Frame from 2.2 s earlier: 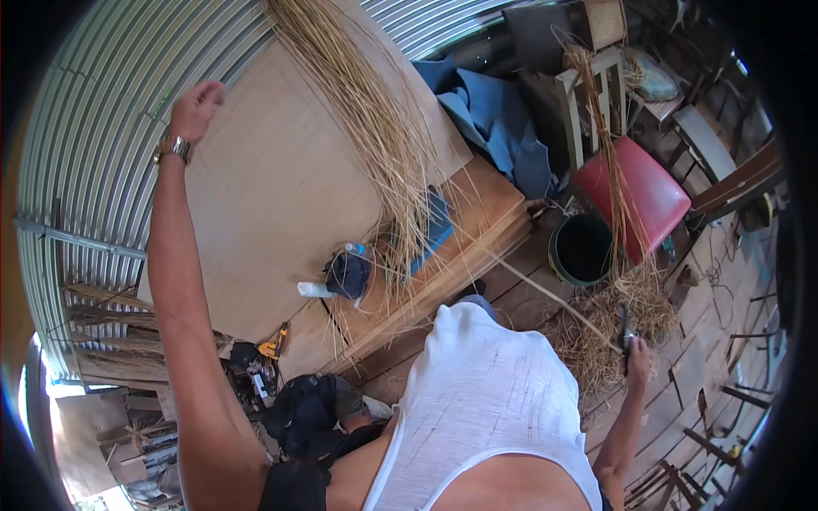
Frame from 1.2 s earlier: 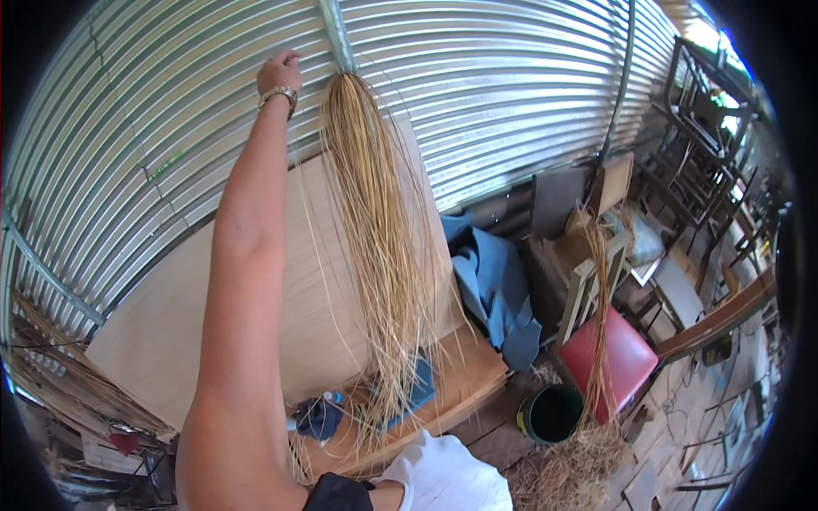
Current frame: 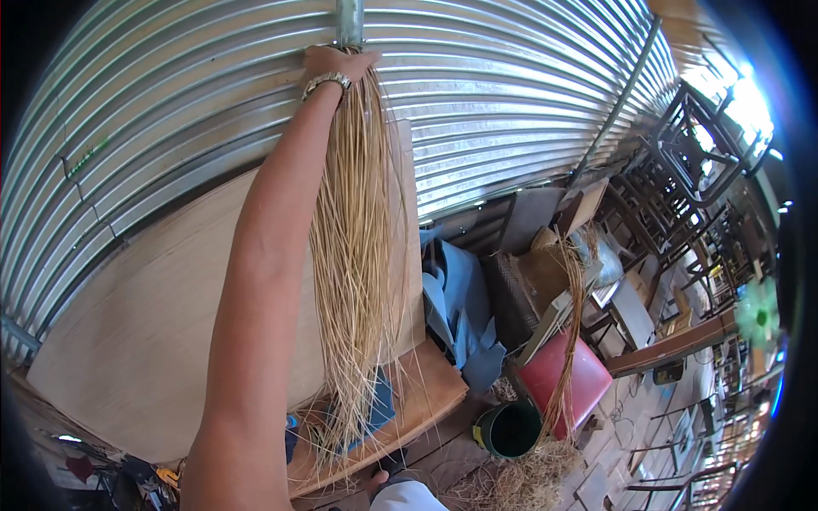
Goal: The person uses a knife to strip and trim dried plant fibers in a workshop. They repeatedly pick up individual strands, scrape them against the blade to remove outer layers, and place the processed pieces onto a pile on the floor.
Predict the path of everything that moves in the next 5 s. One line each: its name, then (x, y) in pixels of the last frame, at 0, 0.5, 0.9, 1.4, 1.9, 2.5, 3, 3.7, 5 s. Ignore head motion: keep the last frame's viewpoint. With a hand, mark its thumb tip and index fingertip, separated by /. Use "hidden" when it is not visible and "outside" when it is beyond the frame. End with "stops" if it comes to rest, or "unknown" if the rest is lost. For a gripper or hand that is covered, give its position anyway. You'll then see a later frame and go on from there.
slim bundle of brown fiber strands: (571, 339) (571, 339) (571, 339) (571, 339) (571, 339) (571, 339) (571, 339) (557, 377) (542, 392)
left hand: (375, 56)/(316, 55) (339, 66)/(329, 63) (318, 49)/(297, 54) (490, 510)/(523, 482) outside outside (553, 501)/(547, 505) (559, 409)/(564, 395) (558, 433)/(557, 431)
right hand: (446, 479)/(440, 476) outside outside outside outside outside outside outside outside

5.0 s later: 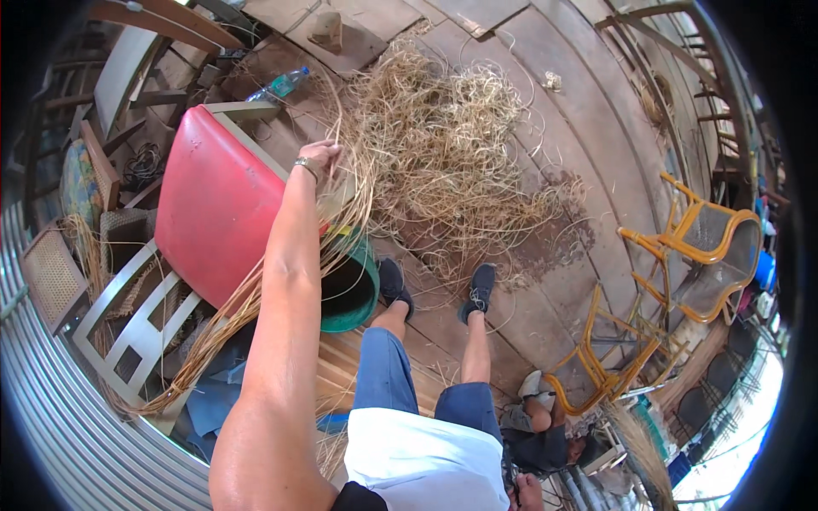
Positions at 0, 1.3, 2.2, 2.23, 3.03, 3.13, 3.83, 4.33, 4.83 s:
black knife: hidden (670, 347) (673, 335) (668, 333) (607, 349) (604, 350) (635, 387) (715, 355) (709, 338)
single thin fiber strand: (336, 109) (508, 371) (520, 368) (519, 369) (523, 384) (521, 379) (578, 418) (525, 431) (503, 425)
slim bundle of brown fiber strands: (253, 294) (224, 310) (241, 296) (245, 294) (227, 306) stops
left hand: (337, 144)/(336, 141) (266, 338)/(266, 331) (281, 346)/(274, 339) (279, 345)/(271, 338) (418, 391)/(409, 382) (409, 377)/(399, 369) (559, 419)/(552, 415) (288, 434)/(281, 433) (268, 441)/(263, 445)
right hand: (517, 480)/(520, 478) (672, 352)/(667, 349) (680, 345)/(674, 343) (679, 345)/(674, 342) (622, 358)/(615, 365) (620, 359)/(614, 364) (641, 393)/(626, 403) (710, 357)/(704, 364) (707, 341)/(699, 345)

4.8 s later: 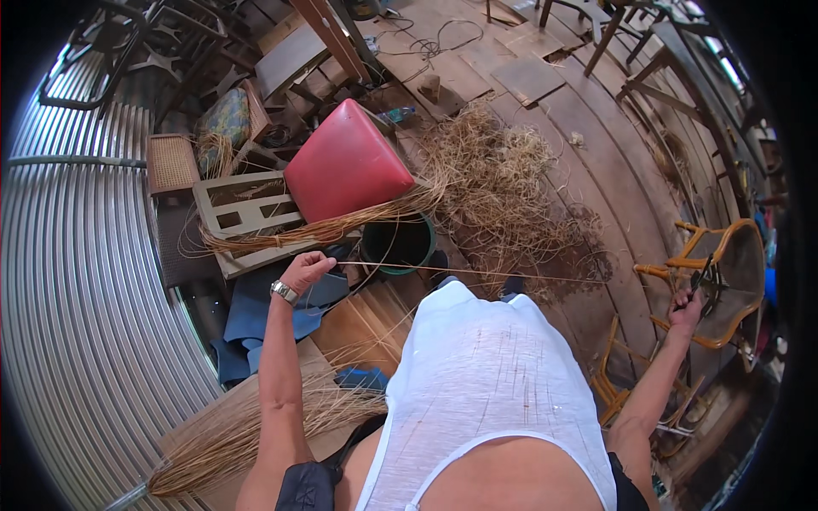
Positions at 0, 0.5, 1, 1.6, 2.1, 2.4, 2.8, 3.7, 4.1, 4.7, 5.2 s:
black knife: (699, 281) (713, 309) (724, 339) (717, 326) (719, 296) (698, 264) (683, 234) (650, 259) (568, 218) (533, 225) (550, 275)
single thin fiber strand: (505, 275) (514, 277) (531, 280) (522, 274) (478, 299) (453, 309) (439, 306) (633, 198) (562, 240) (535, 251) (489, 232)
left hand: (333, 261)/(324, 270) (338, 252)/(333, 253) (351, 238)/(346, 239) (341, 237)/(334, 243) (267, 271)/(255, 286) (262, 311)/(252, 327) (270, 333)/(272, 339) (640, 88)/(635, 78) (548, 250)/(550, 242) (518, 262)/(514, 267) (502, 195)/(506, 200)
right hand: (699, 286)/(690, 288) (713, 310)/(704, 318) (724, 340)/(720, 337) (721, 326)/(712, 331) (724, 296)/(717, 302) (709, 253)/(702, 262) (697, 218)/(690, 227) (656, 285)/(651, 291) (585, 235)/(587, 240) (555, 237)/(561, 240) (563, 280)/(568, 282)

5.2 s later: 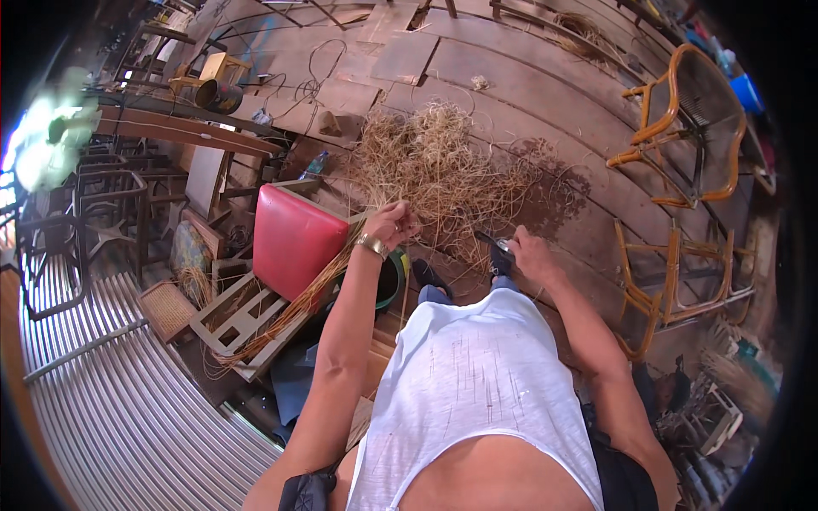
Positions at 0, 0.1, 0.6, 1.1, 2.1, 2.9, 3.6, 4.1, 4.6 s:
black knife: (495, 244) (493, 245) (439, 241) (423, 237) (427, 241) (470, 202) (466, 281) (559, 205) (483, 235)
single thin fiber strand: (412, 243) (418, 245) (443, 244) (441, 245) (442, 259) (441, 252) (417, 264) (379, 322) (460, 229)
left hand: (403, 203)/(410, 204) (419, 203)/(424, 203) (458, 200)/(453, 197) (442, 248)/(435, 261) (435, 265)/(437, 281) (391, 291)/(398, 297) (380, 213)/(389, 216) (340, 289)/(347, 294) (458, 213)/(457, 216)
right hand: (510, 241)/(517, 239) (506, 243)/(513, 241) (445, 235)/(449, 236) (441, 238)/(453, 247) (442, 234)/(453, 243) (491, 204)/(497, 207) (483, 278)/(488, 280) (568, 205)/(565, 215) (492, 232)/(497, 238)

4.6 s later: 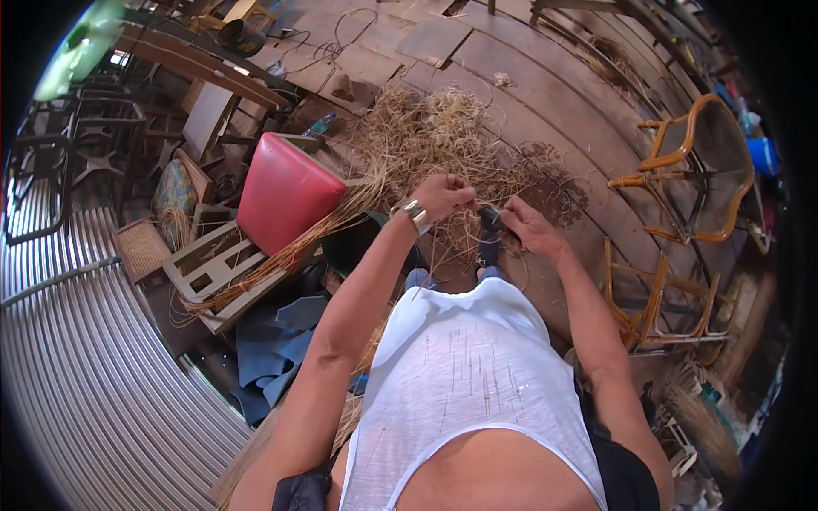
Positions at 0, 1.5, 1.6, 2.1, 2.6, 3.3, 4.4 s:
black knife: (492, 215) (474, 209) (468, 212) (570, 167) (475, 205) (672, 183) (527, 189)
single thin fiber strand: (470, 204) (479, 235) (477, 234) (453, 251) (466, 233) (345, 282) (403, 467)
left hand: (473, 188)/(470, 192) (480, 240)/(481, 250) (477, 236)/(475, 247) (331, 319)/(329, 328) (435, 220)/(445, 226) (261, 341)/(266, 355) outside
right hand: (502, 213)/(505, 221) (488, 212)/(493, 227) (482, 218)/(489, 233) (574, 172)/(574, 185) (490, 209)/(494, 226) (678, 174)/(675, 185) (528, 180)/(538, 181)

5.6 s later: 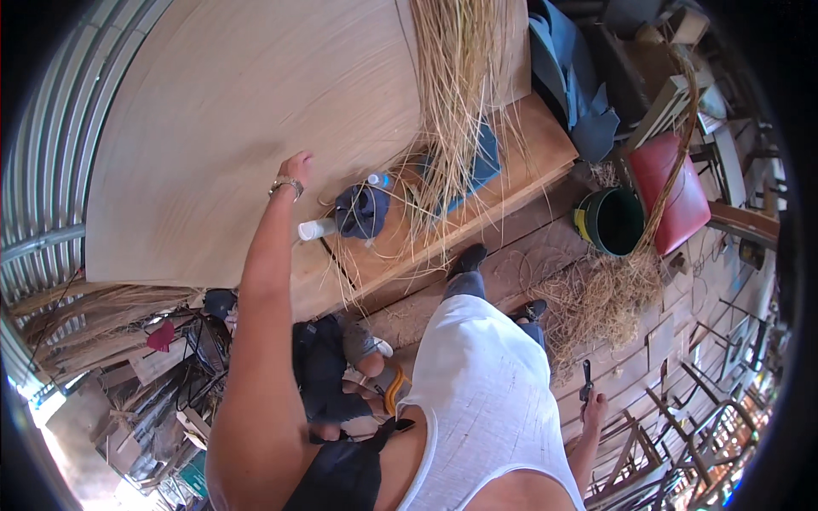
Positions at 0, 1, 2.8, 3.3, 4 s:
black knife: (587, 385) (578, 361) (598, 403) (553, 402) (542, 428)
left hand: (311, 165)/(303, 154) (560, 359)/(547, 357) (671, 224)/(666, 218) (657, 261)/(652, 255) (635, 319)/(638, 309)
right hand: (594, 387)/(591, 399) (587, 374)/(574, 378) (594, 412)/(585, 411) (551, 410)/(541, 409) (540, 433)/(532, 432)

